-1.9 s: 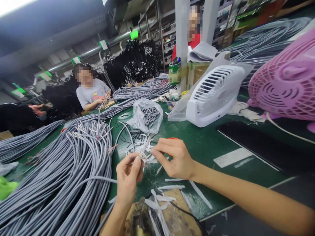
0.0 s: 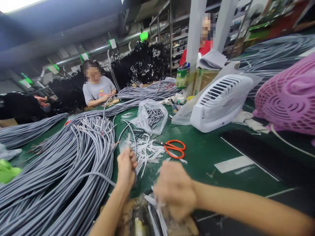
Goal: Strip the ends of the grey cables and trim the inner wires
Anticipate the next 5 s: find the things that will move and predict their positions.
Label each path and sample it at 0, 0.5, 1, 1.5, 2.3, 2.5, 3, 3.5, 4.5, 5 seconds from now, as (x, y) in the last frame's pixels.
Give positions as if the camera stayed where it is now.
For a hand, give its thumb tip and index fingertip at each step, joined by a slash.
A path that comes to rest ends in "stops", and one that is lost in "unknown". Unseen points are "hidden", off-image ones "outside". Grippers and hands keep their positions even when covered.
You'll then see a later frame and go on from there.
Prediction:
grey cable with stripped end: (106, 178) (117, 172) (109, 164) (108, 160) (103, 161) (103, 160) (106, 160) (107, 160) (105, 162) (110, 163)
left hand: (138, 142)/(134, 152) (155, 152)/(155, 155) (144, 151)/(146, 150) (145, 154)/(146, 151) (137, 148)/(138, 149) (137, 147)/(138, 148) (143, 152)/(144, 150) (143, 154)/(145, 151) (136, 148)/(140, 149) (140, 152)/(142, 163)
right hand: (148, 166)/(152, 171) (152, 142)/(155, 145) (155, 147)/(154, 152) (157, 149)/(155, 152) (162, 177)/(159, 183) (157, 156)/(155, 164) (153, 154)/(151, 160) (154, 153)/(154, 162) (152, 154)/(149, 160) (151, 151)/(151, 159)

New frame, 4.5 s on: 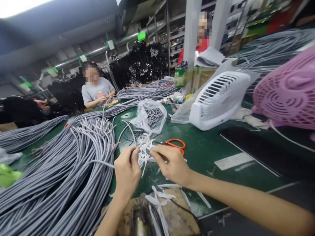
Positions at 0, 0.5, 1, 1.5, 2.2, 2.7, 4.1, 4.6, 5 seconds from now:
grey cable with stripped end: (105, 163) (110, 165) (112, 164) (116, 165) (108, 167) (104, 168) (101, 166) (99, 176) (99, 180)
left hand: (136, 149)/(139, 150) (139, 153)/(142, 164) (143, 153)/(145, 161) (145, 152)/(147, 160) (143, 150)/(145, 158) (126, 139)/(133, 156) (143, 161)/(147, 159) (143, 160)/(148, 157) (142, 159)/(147, 156)
right hand: (152, 155)/(149, 160) (151, 152)/(151, 160) (152, 152)/(152, 162) (157, 161)/(155, 169) (159, 151)/(159, 161) (160, 204)/(162, 205) (159, 156)/(159, 160) (157, 156)/(157, 157) (158, 158)/(156, 156)

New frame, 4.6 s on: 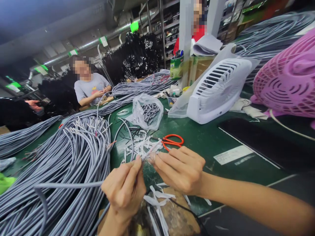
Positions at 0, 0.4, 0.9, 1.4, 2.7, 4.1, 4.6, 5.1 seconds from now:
grey cable with stripped end: (86, 186) (87, 191) (97, 181) (101, 169) (107, 173) (107, 171) (108, 170) (113, 172)
thin dark pick tool: hidden hidden hidden (167, 141) (168, 140) (160, 144) (165, 142) (161, 148)
left hand: (137, 162)/(142, 159) (136, 161)/(142, 158) (143, 163)/(147, 160) (142, 153)/(141, 155) (142, 148)/(140, 159) (147, 155)/(146, 156) (149, 158)/(148, 163) (156, 163)/(152, 159)
right hand: (152, 157)/(153, 158) (154, 159)/(151, 157) (156, 150)/(154, 153) (149, 147)/(158, 140) (153, 150)/(158, 141) (153, 151)/(146, 139) (159, 143)/(148, 135) (149, 158)/(141, 143)

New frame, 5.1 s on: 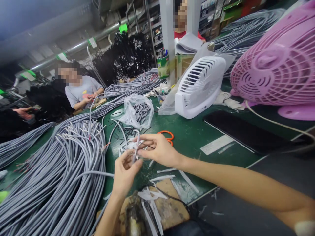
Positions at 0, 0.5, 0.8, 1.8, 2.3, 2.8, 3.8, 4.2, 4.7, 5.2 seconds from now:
grey cable with stripped end: (104, 173) (97, 174) (95, 176) (97, 174) (97, 171) (98, 176) (78, 185) (88, 171) (73, 174) (83, 171)
thin dark pick tool: (149, 146) (146, 150) (150, 135) (149, 153) (152, 161) (152, 150) (142, 163) (152, 133) hidden hidden
left hand: (145, 160)/(142, 157) (130, 149)/(130, 154) (126, 147)/(127, 154) (133, 154)/(131, 145) (135, 151)/(135, 155) (129, 148)/(129, 155) (96, 151)/(105, 157) (125, 161)/(131, 163) (120, 159)/(127, 154) (127, 158)/(131, 154)
right hand: (137, 156)/(131, 143) (144, 160)/(135, 140) (149, 146)/(142, 133) (138, 150)/(142, 161) (141, 162)/(137, 166) (143, 150)/(138, 154) (129, 165)/(132, 163) (144, 128)/(142, 132) (141, 141)/(146, 145) (139, 145)/(141, 149)

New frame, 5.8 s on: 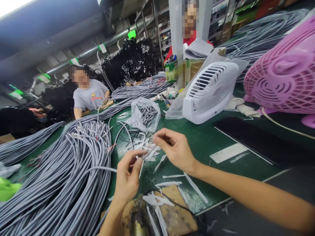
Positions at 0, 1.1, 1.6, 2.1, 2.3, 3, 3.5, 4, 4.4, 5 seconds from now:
grey cable with stripped end: (107, 168) (107, 173) (107, 174) (103, 173) (103, 173) (107, 172) (124, 171) (103, 171) stops
thin dark pick tool: (166, 139) (157, 147) (158, 145) (160, 145) (159, 146) (155, 161) (157, 155) stops
left hand: (142, 158)/(147, 155) (146, 161)/(143, 149) (140, 154)/(140, 149) (133, 152)/(132, 151) (132, 151)/(130, 156) (134, 151)/(134, 154) (99, 158)/(101, 163) (135, 158)/(137, 148) (137, 158)/(143, 154) (132, 154)/(137, 152)
right hand: (152, 139)/(153, 145) (141, 159)/(137, 138) (143, 155)/(149, 142) (142, 152)/(151, 142) (142, 152)/(149, 143) (143, 154)/(141, 159) (146, 149)/(145, 155) (143, 152)/(144, 157) stops

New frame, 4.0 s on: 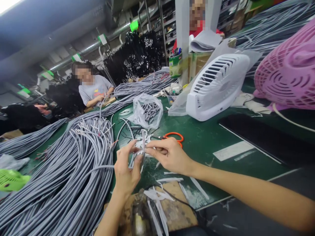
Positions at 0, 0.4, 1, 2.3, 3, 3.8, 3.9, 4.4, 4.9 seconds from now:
thin dark pick tool: (160, 150) (162, 149) (160, 150) (162, 145) (166, 152) (162, 175) (157, 150) hidden hidden
left hand: (136, 154)/(139, 144) (138, 154)/(144, 150) (133, 150)/(138, 148) (135, 153)/(138, 151) (142, 157)/(143, 158) (133, 153)/(133, 157) (132, 154)/(132, 159) (133, 156)/(134, 162) (137, 157)/(138, 163)
right hand: (145, 148)/(145, 154) (146, 148)/(145, 153) (145, 149)/(145, 155) (151, 138)/(152, 145) (149, 146)/(148, 152) (149, 171)/(151, 175) (144, 154)/(148, 155) (143, 157)/(144, 160) (143, 158)/(148, 164)

